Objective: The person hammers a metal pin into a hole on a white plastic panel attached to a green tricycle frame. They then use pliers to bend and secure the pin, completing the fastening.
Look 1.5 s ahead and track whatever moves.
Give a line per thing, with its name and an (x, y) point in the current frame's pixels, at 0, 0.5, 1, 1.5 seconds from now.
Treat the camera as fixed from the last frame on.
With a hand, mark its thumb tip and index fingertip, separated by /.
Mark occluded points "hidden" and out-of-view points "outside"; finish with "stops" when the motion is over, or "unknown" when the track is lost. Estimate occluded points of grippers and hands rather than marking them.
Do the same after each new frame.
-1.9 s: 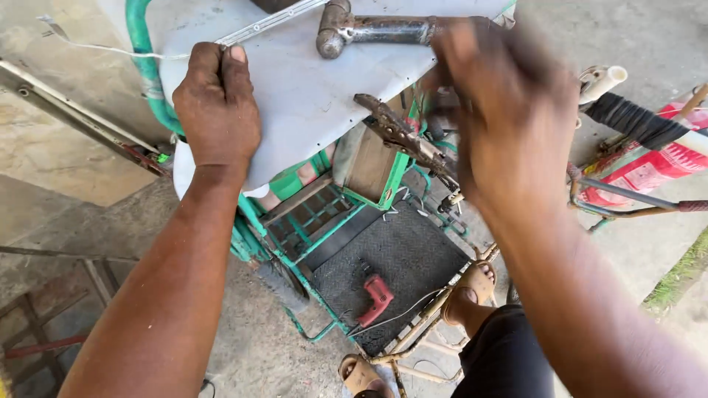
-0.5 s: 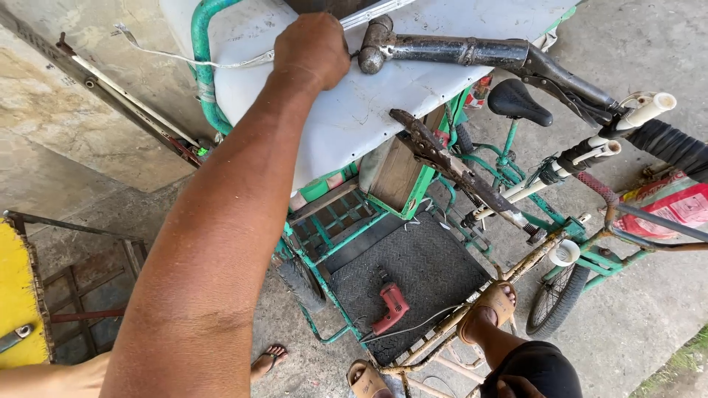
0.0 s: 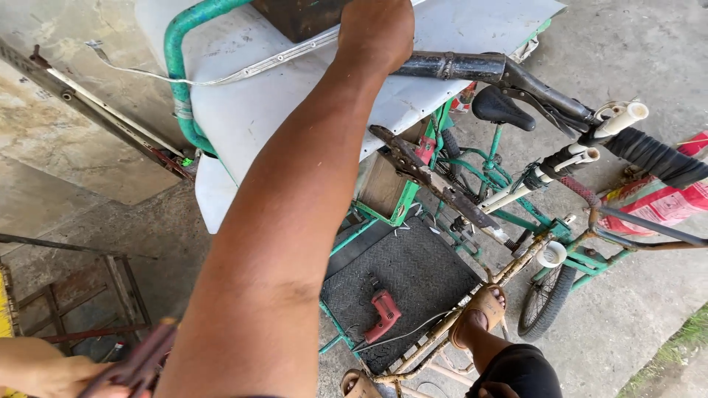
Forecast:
tin snips with dark red handles: (144, 359) (144, 359) (229, 137) (240, 141)

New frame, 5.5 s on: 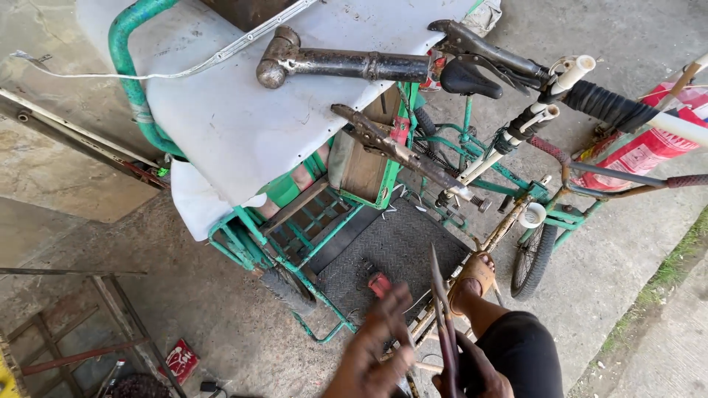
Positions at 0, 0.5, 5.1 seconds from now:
tin snips with dark red handles: (445, 326) (382, 355) (227, 154)
left hand: (416, 350)/(414, 350) (394, 364)/(395, 356) (261, 167)/(260, 140)
right hand: (434, 376)/(451, 330) (426, 385)/(426, 357) unknown

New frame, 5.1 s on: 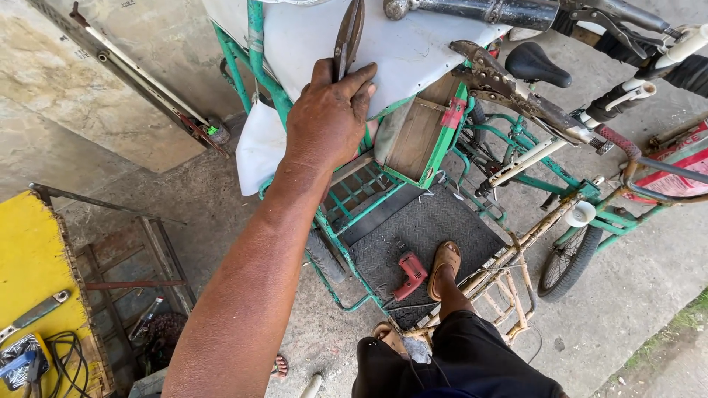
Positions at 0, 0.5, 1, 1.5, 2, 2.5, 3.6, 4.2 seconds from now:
tin snips with dark red handles: (341, 77) (298, 227) (319, 333) (393, 284) (416, 262) (438, 241) (466, 179) (468, 178)
left hand: (372, 93)/(372, 69) (292, 197)/(304, 185) (319, 313)/(292, 279) (391, 254)/(372, 227) (418, 226)/(400, 199) (435, 210)/(409, 177) (458, 147)/(429, 122) (458, 149)/(427, 124)

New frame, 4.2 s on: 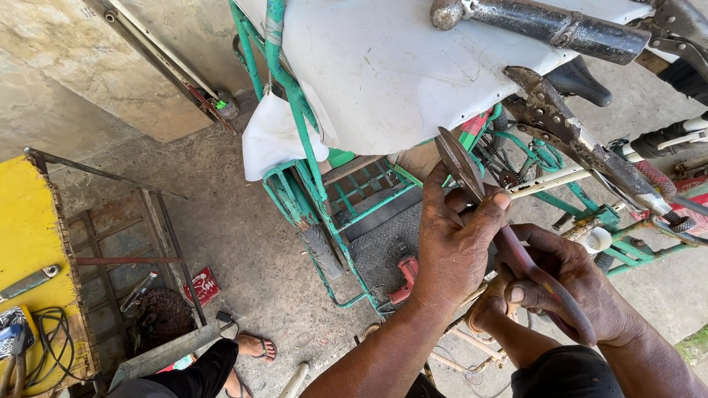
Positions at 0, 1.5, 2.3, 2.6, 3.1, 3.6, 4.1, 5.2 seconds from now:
tin snips with dark red handles: (503, 230) (493, 229) (505, 230) (510, 232) (514, 230) (511, 230) (504, 259) (511, 242)
left hand: (500, 199)/(463, 157) (494, 202)/(454, 157) (499, 198)/(463, 157) (525, 203)/(487, 170) (531, 197)/(493, 178) (525, 193)/(491, 170) (513, 216)/(484, 194) (521, 197)/(484, 175)
right hand: (512, 294)/(492, 249) (494, 288)/(482, 247) (547, 298)/(509, 242) (544, 282)/(514, 244) (547, 283)/(523, 247) (550, 302)/(530, 245) (526, 325)/(509, 262) (546, 306)/(510, 254)

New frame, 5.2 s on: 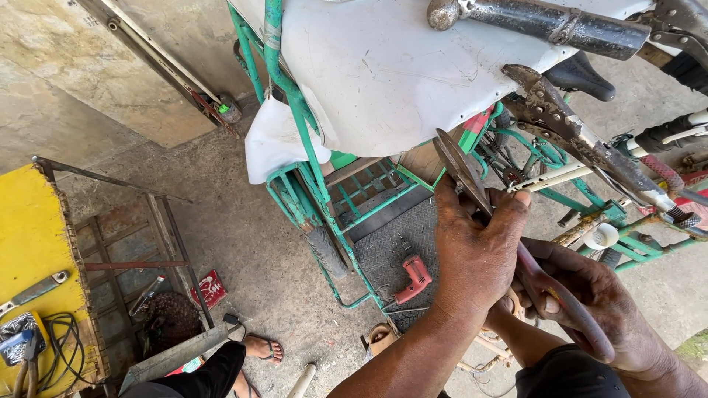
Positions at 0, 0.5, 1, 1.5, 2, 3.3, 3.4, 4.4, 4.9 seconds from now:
tin snips with dark red handles: (510, 241) (512, 237) (514, 238) (520, 240) (522, 240) (505, 245) (505, 243) (486, 270) (473, 254)
left hand: (519, 196)/(482, 174) (521, 194)/(484, 170) (519, 191)/(485, 170) (521, 182)/(484, 164) (549, 198)/(497, 180) (519, 213)/(486, 202) (518, 211)/(485, 201) (504, 234)/(482, 223) (488, 217)/(463, 210)
right hand: (547, 304)/(510, 253) (539, 301)/(511, 246) (539, 299)/(513, 251) (586, 290)/(543, 267) (511, 256)/(472, 224) (536, 305)/(519, 259) (534, 308)/(517, 257) (486, 327)/(474, 248) (473, 314)/(455, 262)

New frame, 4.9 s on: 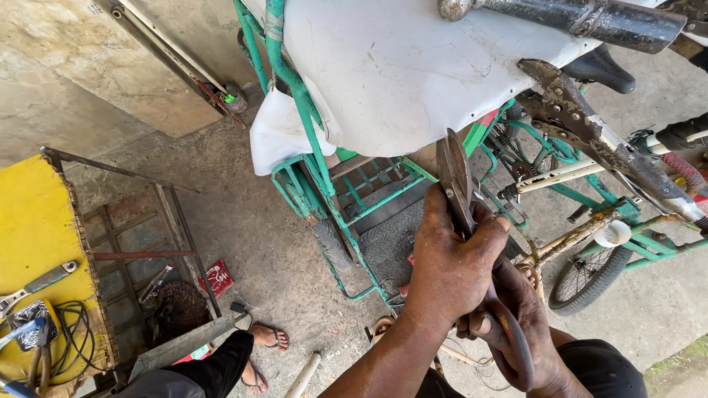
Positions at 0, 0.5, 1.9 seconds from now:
tin snips with dark red handles: (480, 260) (474, 257) (453, 254)
left hand: (497, 222)/(470, 213) (494, 220)/(465, 213) (497, 240)/(461, 210)
right hand: (479, 324)/(462, 266) (476, 323)/(452, 282) (479, 318)/(463, 283)

